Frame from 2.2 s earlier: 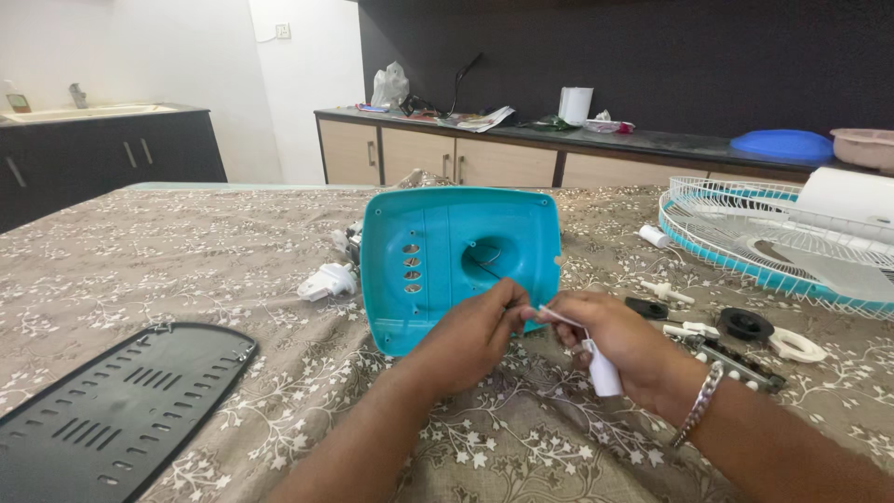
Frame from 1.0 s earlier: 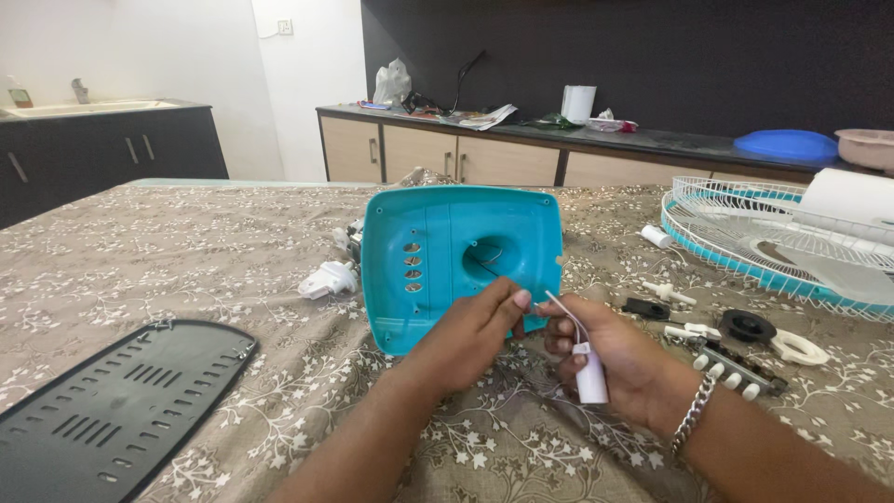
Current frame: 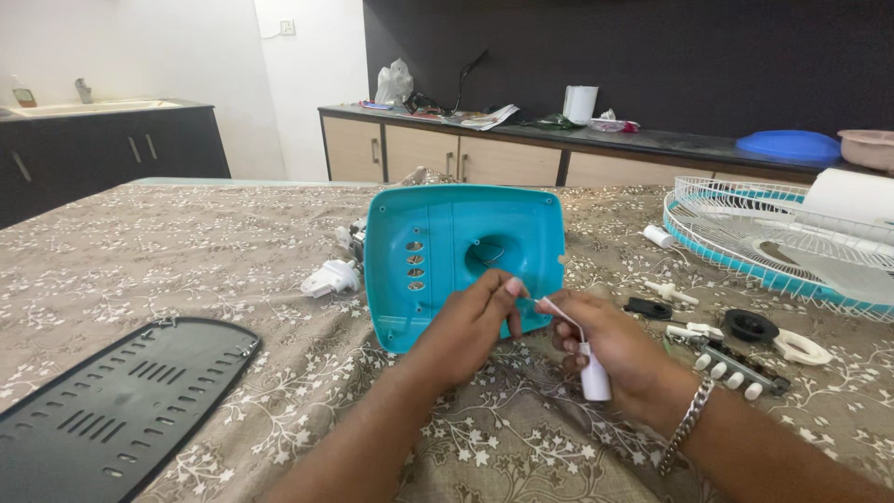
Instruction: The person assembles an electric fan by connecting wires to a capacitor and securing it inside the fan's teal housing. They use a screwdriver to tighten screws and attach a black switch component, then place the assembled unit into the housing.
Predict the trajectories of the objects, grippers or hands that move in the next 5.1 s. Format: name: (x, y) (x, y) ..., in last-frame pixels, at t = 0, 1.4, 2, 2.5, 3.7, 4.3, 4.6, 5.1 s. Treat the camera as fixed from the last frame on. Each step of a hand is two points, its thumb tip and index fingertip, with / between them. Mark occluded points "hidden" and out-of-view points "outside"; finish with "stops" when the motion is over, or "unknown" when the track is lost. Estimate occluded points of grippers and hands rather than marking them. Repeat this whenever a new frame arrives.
white cylindrical capacitor with leads: (594, 374) (588, 329) (603, 380) (587, 325) (577, 363) (582, 362) (555, 336) (526, 330)
left hand: (511, 286)/(519, 301) (507, 293)/(517, 324) (520, 317)/(517, 323) (511, 299)/(522, 325) (488, 296)/(507, 260) (493, 274)/(495, 259) (474, 264)/(465, 252) (465, 266)/(447, 266)
right hand: (551, 305)/(552, 314) (539, 325)/(536, 312) (545, 318)/(538, 342) (542, 321)/(540, 318) (553, 303)/(544, 302) (561, 294)/(533, 294) (541, 266)/(522, 255) (493, 273)/(482, 264)

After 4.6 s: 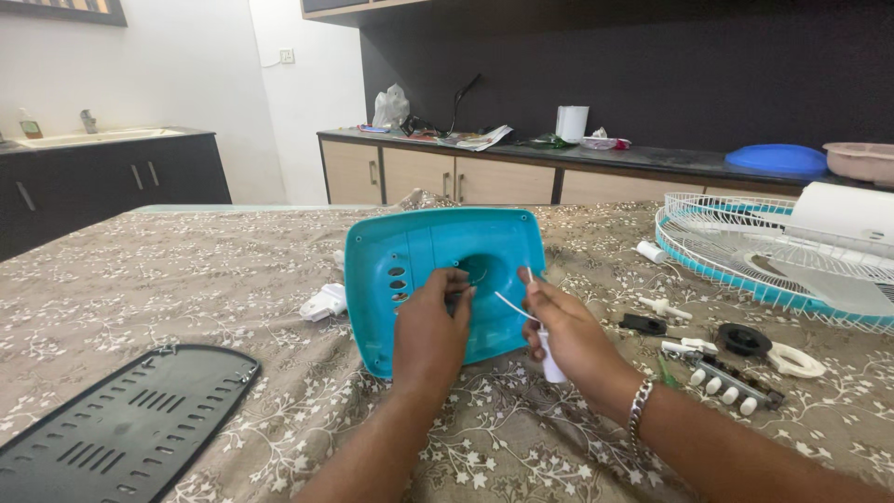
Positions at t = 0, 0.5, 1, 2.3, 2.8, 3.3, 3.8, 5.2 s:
white cylindrical capacitor with leads: (552, 361) (523, 355) (516, 358) (512, 357) (510, 350) (519, 381) (508, 415) (474, 438)
green-handled screwdriver: (666, 373) (666, 373) (666, 373) (666, 373) (666, 373) (666, 373) (674, 406) (589, 296)
left hand: (469, 292)/(461, 280) (461, 293)/(444, 293) (465, 297)/(451, 284) (465, 301)/(463, 294) (464, 294)/(459, 291) (485, 294)/(497, 302) (524, 323)/(520, 332) (534, 405)/(532, 390)
right hand: (535, 292)/(517, 281) (489, 299)/(479, 291) (486, 299)/(479, 297) (481, 292)/(474, 308) (481, 289)/(472, 302) (514, 309)/(500, 341) (635, 390)/(672, 390) (580, 268)/(581, 303)

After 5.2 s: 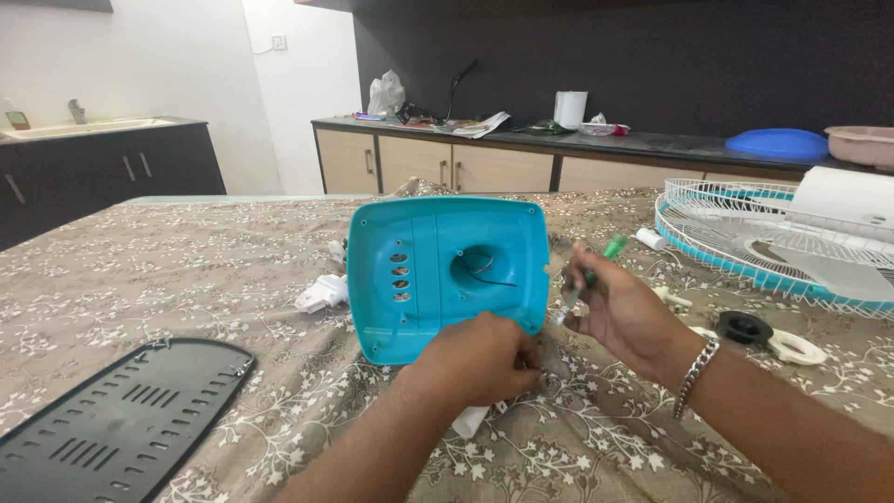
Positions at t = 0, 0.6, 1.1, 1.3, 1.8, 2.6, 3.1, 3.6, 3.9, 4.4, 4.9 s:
white cylindrical capacitor with leads: (471, 418) (449, 415) (465, 410) stops
green-handled screwdriver: (592, 271) (565, 312) (564, 285) (553, 290) (543, 295) (550, 295) (544, 290) (560, 286) stops
left hand: (532, 385)/(530, 369) (512, 381)/(503, 376) (522, 372)/(525, 360) (522, 375)/(523, 360) (516, 371)/(519, 360) (515, 373)/(515, 361) (518, 376)/(519, 361) (519, 374)/(505, 365) stops
right hand: (581, 245)/(581, 281) (566, 278)/(542, 307) (569, 249)/(555, 276) (553, 263)/(546, 286) (538, 271)/(536, 302) (549, 263)/(544, 293) (525, 276)/(541, 304) (535, 272)/(553, 304) stops

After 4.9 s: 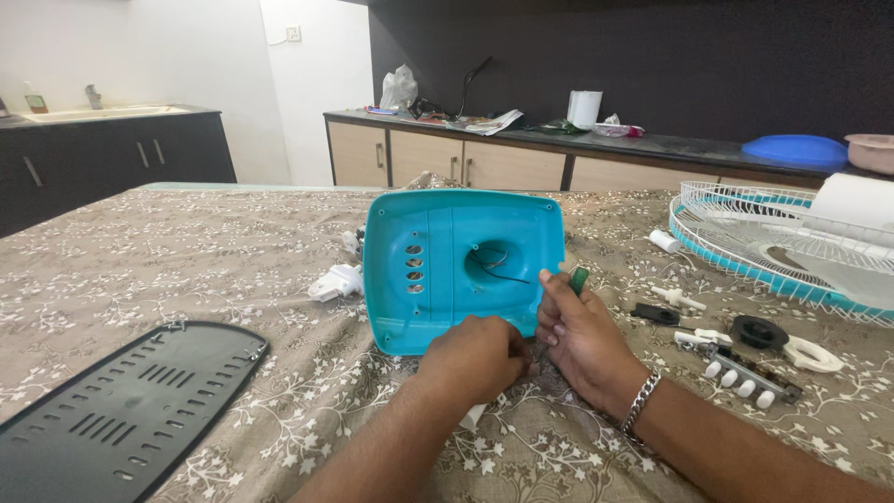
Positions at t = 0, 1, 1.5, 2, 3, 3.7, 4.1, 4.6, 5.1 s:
white cylindrical capacitor with leads: (474, 415) (513, 353) (553, 358) (567, 362) hidden (563, 373) stops
green-handled screwdriver: (574, 288) (572, 293) (551, 294) (560, 295) (550, 309) (558, 303) (556, 305) (547, 311) (552, 305)
left hand: (533, 375)/(519, 368) (505, 281)/(509, 277) (506, 293)/(502, 296) (499, 303)/(495, 294) (503, 306)/(498, 300) (513, 317)/(511, 292) (502, 309)/(500, 293) (511, 314)/(515, 288) (503, 308)/(500, 297)
right hand: (547, 276)/(562, 302) (550, 280)/(537, 279) (523, 297)/(516, 301) (529, 295)/(526, 307) (517, 313)/(517, 314) (526, 304)/(525, 311) (518, 307)/(518, 315) (515, 324)/(511, 322) (519, 309)/(514, 313)

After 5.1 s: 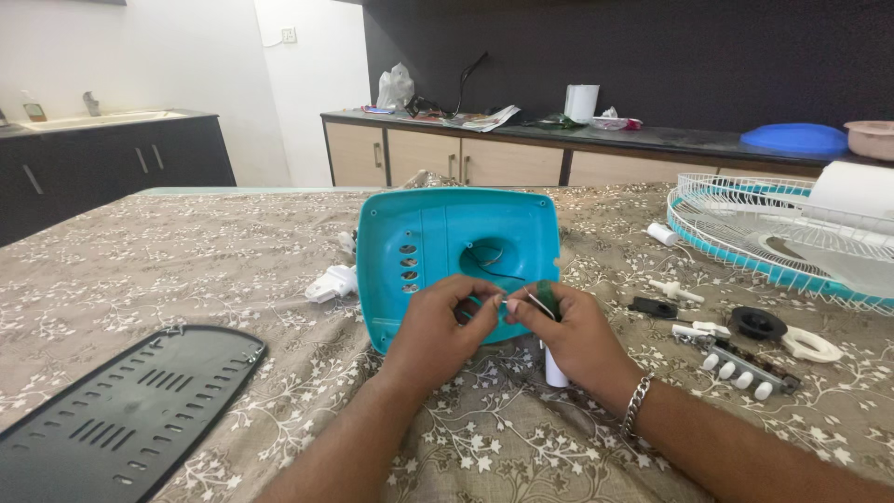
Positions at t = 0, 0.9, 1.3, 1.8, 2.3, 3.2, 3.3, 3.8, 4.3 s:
white cylindrical capacitor with leads: (555, 366) (568, 366) (573, 366) (573, 371) (574, 371) (576, 368) (574, 369) (574, 364) (573, 359)
green-handled screwdriver: (546, 300) (546, 310) (545, 296) (543, 292) (542, 292) (552, 287) (550, 287) (545, 298) (556, 278)
left hand: (497, 304)/(494, 293) (493, 317)/(491, 310) (492, 318)/(494, 306) (494, 326)/(494, 308) (493, 330)/(493, 313) (494, 321)/(498, 289) (498, 322)/(499, 302) (490, 309)/(490, 302) (498, 315)/(501, 283)
right hand: (514, 304)/(509, 309) (522, 319)/(522, 313) (512, 306)/(509, 314) (515, 308)/(530, 329) (514, 308)/(527, 328) (517, 304)/(515, 321) (519, 303)/(517, 321) (518, 311)/(519, 303) (527, 293)/(521, 309)

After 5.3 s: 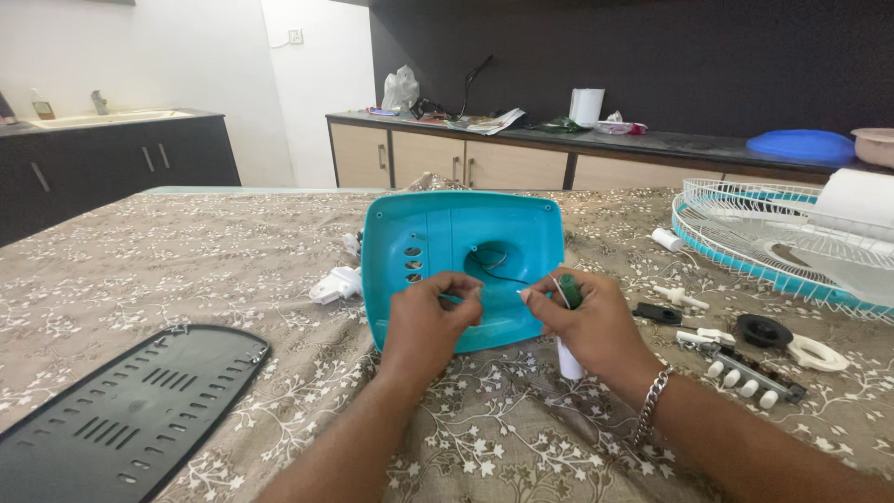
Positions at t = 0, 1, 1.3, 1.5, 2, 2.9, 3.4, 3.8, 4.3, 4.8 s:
white cylindrical capacitor with leads: (568, 359) (566, 366) (533, 371) (527, 367) (520, 364) (506, 360) (506, 360) (506, 360) (506, 360) hidden
green-handled screwdriver: (568, 293) (568, 291) (564, 291) (585, 276) (625, 260) (552, 298) (533, 303) (550, 288) (577, 310) (605, 333)
left hand: (478, 298)/(479, 287) (498, 297)/(496, 282) (550, 364)/(525, 300) (544, 354)/(528, 312) (570, 346)/(537, 336) (517, 277)/(515, 275) (509, 265)/(508, 251) (509, 274)/(513, 263) (514, 281)/(514, 271) (565, 376)/(557, 353)
right hand: (525, 297)/(532, 308) (528, 293)/(524, 300) (527, 289)/(521, 294) (545, 263)/(543, 266) (644, 234)/(604, 262) (549, 278)/(526, 266) (533, 280)/(508, 287) (551, 261)/(528, 266) (578, 308)/(574, 295) (587, 284)/(594, 284)

